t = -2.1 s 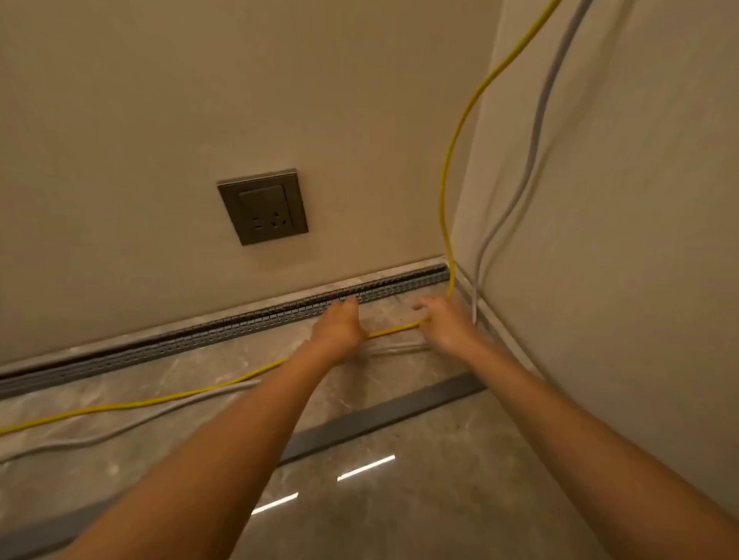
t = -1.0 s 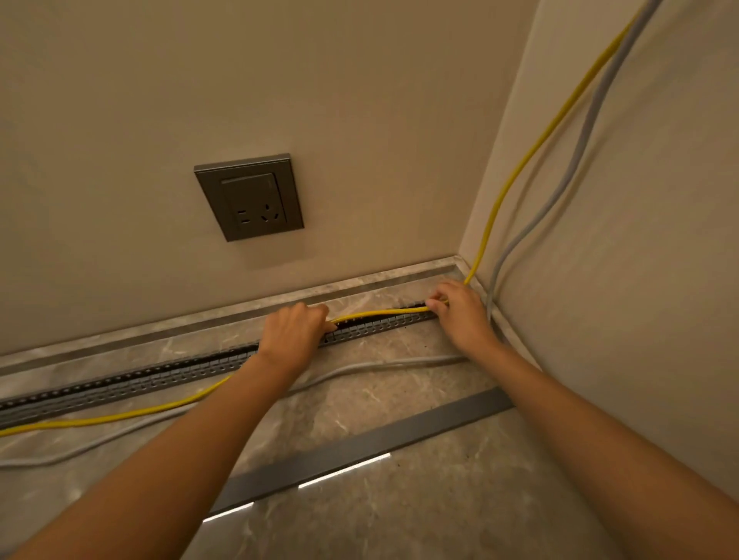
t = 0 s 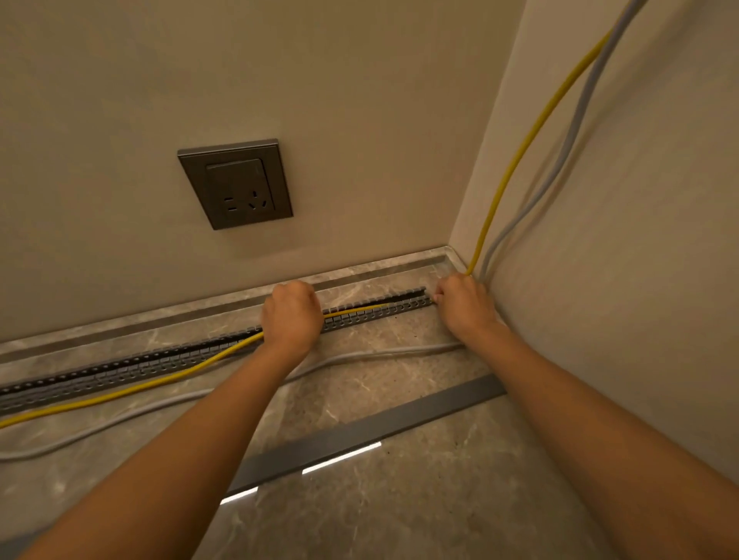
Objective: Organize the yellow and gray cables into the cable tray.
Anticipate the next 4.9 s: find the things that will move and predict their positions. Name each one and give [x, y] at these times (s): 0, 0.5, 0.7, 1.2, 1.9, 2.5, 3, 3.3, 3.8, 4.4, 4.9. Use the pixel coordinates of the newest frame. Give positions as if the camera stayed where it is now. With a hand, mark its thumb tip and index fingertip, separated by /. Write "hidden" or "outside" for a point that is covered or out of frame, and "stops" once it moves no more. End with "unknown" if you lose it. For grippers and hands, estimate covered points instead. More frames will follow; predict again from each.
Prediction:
yellow cable: [367, 308] [381, 305] [427, 284] [427, 284] [427, 284] [396, 294] [395, 305] [395, 328] [278, 353] [267, 343] [279, 349]
gray cable: [381, 352] [381, 352] [401, 351] [394, 305] [392, 295] [394, 297] [393, 309] [393, 331] [300, 346] [284, 347] [292, 346]
gray slotted cable tray: [219, 350] [216, 353] [220, 352] [220, 352] [227, 342] [232, 338] [226, 350] [205, 375] [147, 388] [137, 386] [143, 389]
left hand: [301, 301]/[311, 305] [337, 313]/[332, 310] [375, 355]/[362, 321] [346, 317]/[357, 301] [336, 308]/[354, 295] [349, 302]/[355, 297] [348, 317]/[362, 307] [344, 330]/[363, 320] [249, 359]/[251, 339] [194, 387]/[212, 364] [237, 339]/[245, 329]
right hand: [442, 289]/[442, 291] [416, 343]/[425, 329] [437, 352]/[439, 349] [435, 294]/[432, 293] [428, 288]/[430, 292] [427, 289]/[426, 289] [439, 288]/[438, 286] [442, 302]/[443, 304] [322, 343]/[317, 328] [316, 334]/[316, 332] [321, 338]/[319, 336]

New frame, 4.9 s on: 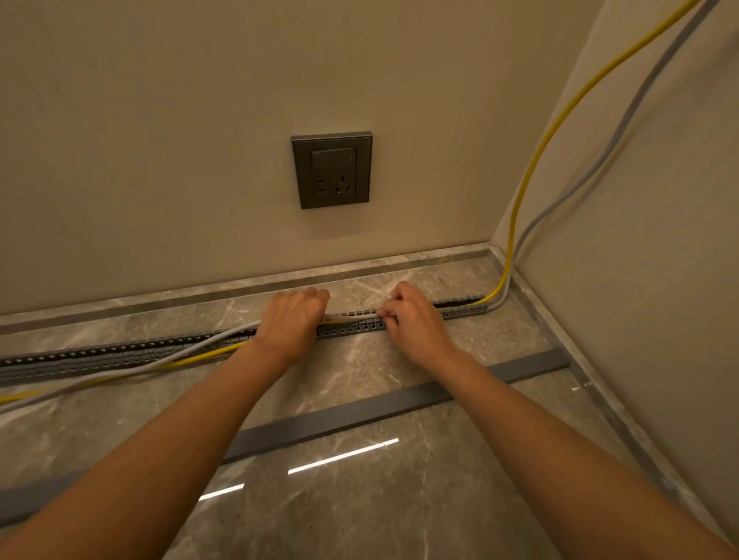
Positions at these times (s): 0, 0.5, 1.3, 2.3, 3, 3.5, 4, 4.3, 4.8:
yellow cable: [349, 319] [442, 309] [465, 306] [457, 304] [446, 307] [292, 330] [280, 326] [281, 329] [286, 332]
gray cable: [358, 318] [367, 317] [383, 316] [450, 308] [436, 310] [301, 322] [283, 319] [280, 323] [288, 329]
gray slotted cable tray: [231, 344] [243, 341] [254, 342] [306, 332] [292, 336] [184, 349] [163, 349] [173, 350] [181, 350]
left hand: [311, 307]/[316, 300] [321, 353]/[329, 337] [361, 315]/[363, 310] [405, 307]/[400, 305] [390, 309]/[393, 304] [263, 333]/[262, 320] [238, 316]/[243, 315] [234, 325]/[245, 318] [260, 326]/[263, 319]
right hand: [385, 311]/[381, 311] [389, 324]/[378, 308] [401, 327]/[391, 317] [497, 301]/[486, 296] [483, 290]/[474, 281] [330, 328]/[319, 313] [312, 324]/[302, 317] [317, 324]/[306, 326] [315, 324]/[308, 322]

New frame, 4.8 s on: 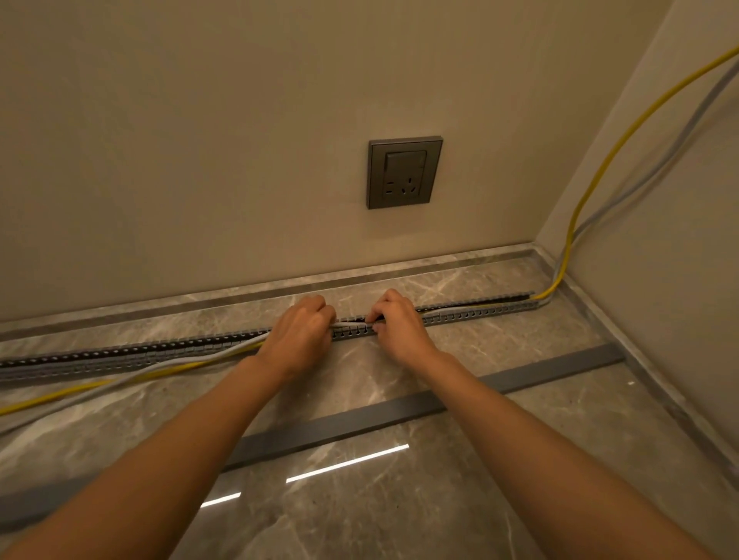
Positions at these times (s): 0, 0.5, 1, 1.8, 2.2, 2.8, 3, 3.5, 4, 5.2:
yellow cable: [352, 326] [397, 319] [427, 315] [414, 318] [285, 336] [279, 338] [277, 343] [288, 341] [385, 327] [427, 323]
gray cable: [352, 323] [385, 322] [424, 317] [411, 320] [303, 329] [281, 330] [283, 333] [292, 339] [304, 342] [347, 336]
gray slotted cable tray: [254, 343] [272, 345] [302, 338] [306, 341] [277, 345] [257, 349] [262, 350] [279, 347] [297, 345] [301, 344]
left hand: [328, 320]/[328, 314] [344, 324]/[343, 316] [391, 319]/[389, 314] [377, 315]/[382, 303] [264, 334]/[263, 328] [247, 331]/[250, 328] [250, 331]/[254, 327] [269, 340]/[271, 330] [273, 336]/[277, 333] [410, 324]/[411, 316]
right hand: [378, 319]/[369, 318] [425, 317]/[411, 307] [464, 316]/[446, 305] [443, 304]/[430, 297] [332, 325]/[321, 314] [312, 327]/[306, 327] [313, 331]/[307, 331] [317, 339]/[315, 333] [323, 338]/[317, 324] [444, 327]/[429, 318]

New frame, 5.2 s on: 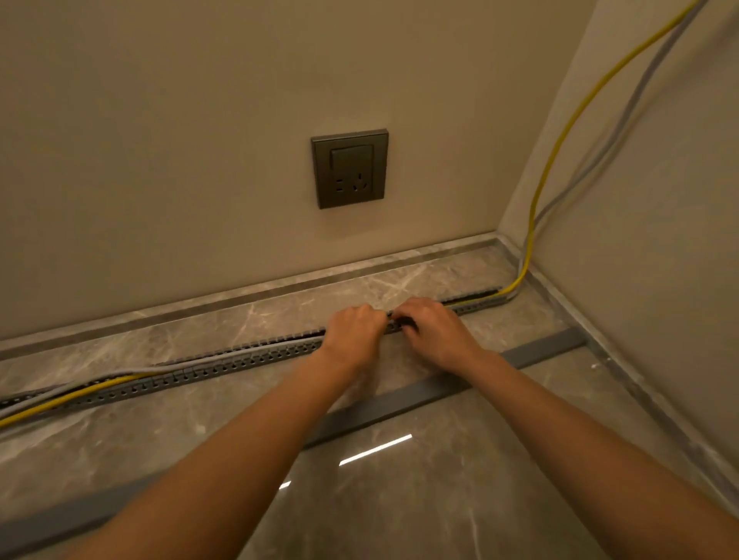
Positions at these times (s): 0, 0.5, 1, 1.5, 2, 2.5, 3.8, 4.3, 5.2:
yellow cable: [390, 321] [434, 309] [426, 308] [255, 350] [188, 366] [209, 362] [180, 369] [83, 387] [100, 391]
gray cable: [309, 341] [434, 311] [423, 311] [256, 348] [193, 363] [209, 359] [186, 365] [89, 378] [103, 383]
gray slotted cable tray: [260, 353] [309, 344] [287, 349] [235, 360] [167, 378] [195, 371] [158, 380] [83, 396] [92, 398]
left hand: [372, 324]/[374, 315] [412, 304]/[410, 300] [392, 313]/[394, 308] [209, 353]/[217, 349] [132, 366]/[149, 359] [170, 375]/[185, 361] [128, 368]/[141, 352] [40, 399]/[46, 379] [62, 381]/[79, 374]
right hand: [408, 324]/[394, 316] [452, 311]/[440, 301] [462, 306]/[456, 301] [291, 344]/[288, 334] [242, 366]/[232, 343] [248, 361]/[239, 344] [227, 351]/[227, 340] [119, 373]/[116, 370] [130, 374]/[131, 364]

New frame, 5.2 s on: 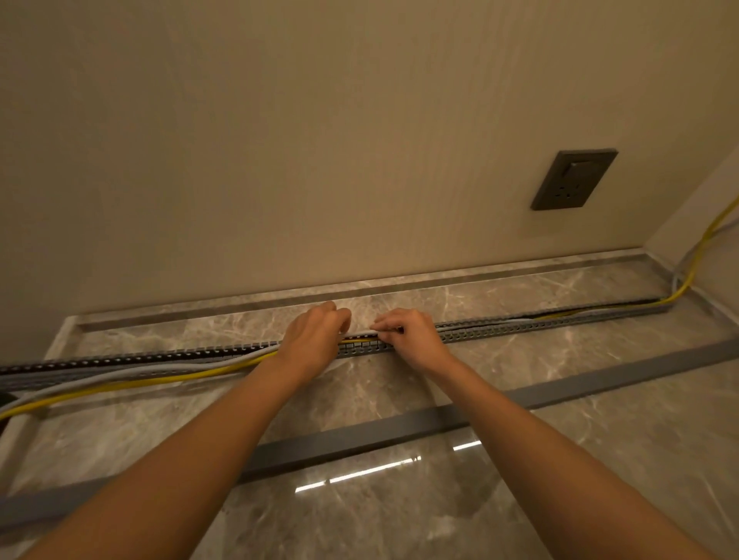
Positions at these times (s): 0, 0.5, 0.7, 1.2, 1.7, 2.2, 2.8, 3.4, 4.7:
yellow cable: [358, 342] [370, 341] [372, 342] [299, 350] [312, 348] [313, 348] [276, 349] [277, 343] [181, 361]
gray cable: [360, 335] [372, 336] [373, 337] [378, 341] [403, 338] [401, 339] [275, 343] [277, 339] [287, 354]
gray slotted cable tray: [352, 346] [362, 348] [365, 348] [373, 346] [395, 343] [396, 341] [378, 344] [368, 345] [375, 348]
left hand: [338, 328]/[343, 325] [344, 339]/[350, 324] [345, 335]/[349, 328] [350, 336]/[352, 329] [376, 338]/[377, 327] [371, 336]/[370, 334] [256, 354]/[250, 338] [239, 334]/[249, 333] [253, 350]/[260, 347]
right hand: [381, 330]/[374, 324] [401, 340]/[391, 337] [400, 351]/[397, 350] [403, 334]/[393, 333] [435, 336]/[421, 327] [437, 326]/[421, 325] [301, 338]/[295, 330] [305, 332]/[301, 334] [317, 345]/[306, 339]

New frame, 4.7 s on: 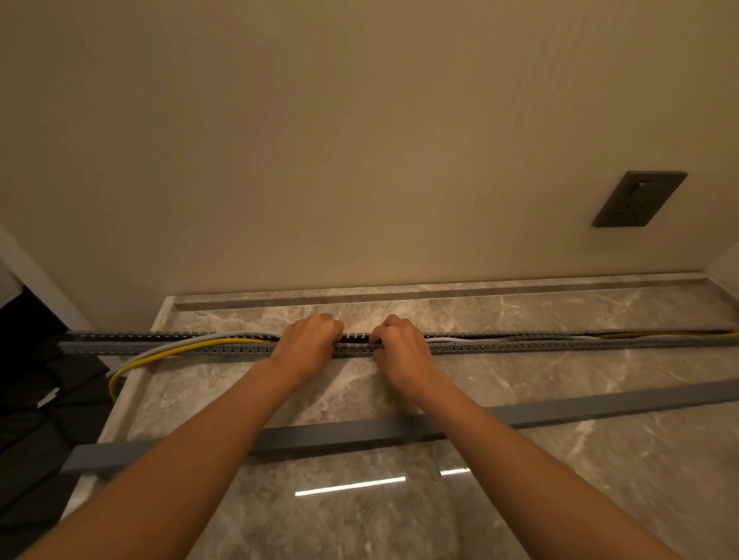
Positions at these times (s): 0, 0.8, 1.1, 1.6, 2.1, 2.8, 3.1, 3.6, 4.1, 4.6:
yellow cable: [266, 342] [251, 339] [253, 337] [267, 343] [205, 340] [141, 361] [123, 359] [137, 324] [143, 334] [174, 339]
gray cable: [356, 344] [254, 334] [257, 332] [269, 338] [205, 334] [140, 356] [124, 354] [131, 318] [139, 326] [175, 334]
gray slotted cable tray: [439, 345] [380, 344] [374, 343] [383, 343] [358, 345] [287, 345] [280, 347] [281, 346] [282, 345] [312, 343]
left hand: [327, 338]/[332, 336] [216, 334]/[219, 338] [216, 322]/[222, 327] [234, 330]/[238, 331] [154, 320]/[159, 289] [126, 376]/[142, 368] [100, 378]/[83, 379] [85, 313]/[95, 318] [96, 330]/[96, 333] [123, 335]/[146, 323]
right hand: [384, 339]/[372, 332] [288, 337]/[284, 334] [288, 333]/[286, 335] [298, 336]/[292, 336] [241, 327]/[246, 310] [143, 349]/[155, 336] [150, 345]/[158, 338] [156, 333]/[158, 332] [176, 329]/[172, 328] [202, 338]/[211, 335]

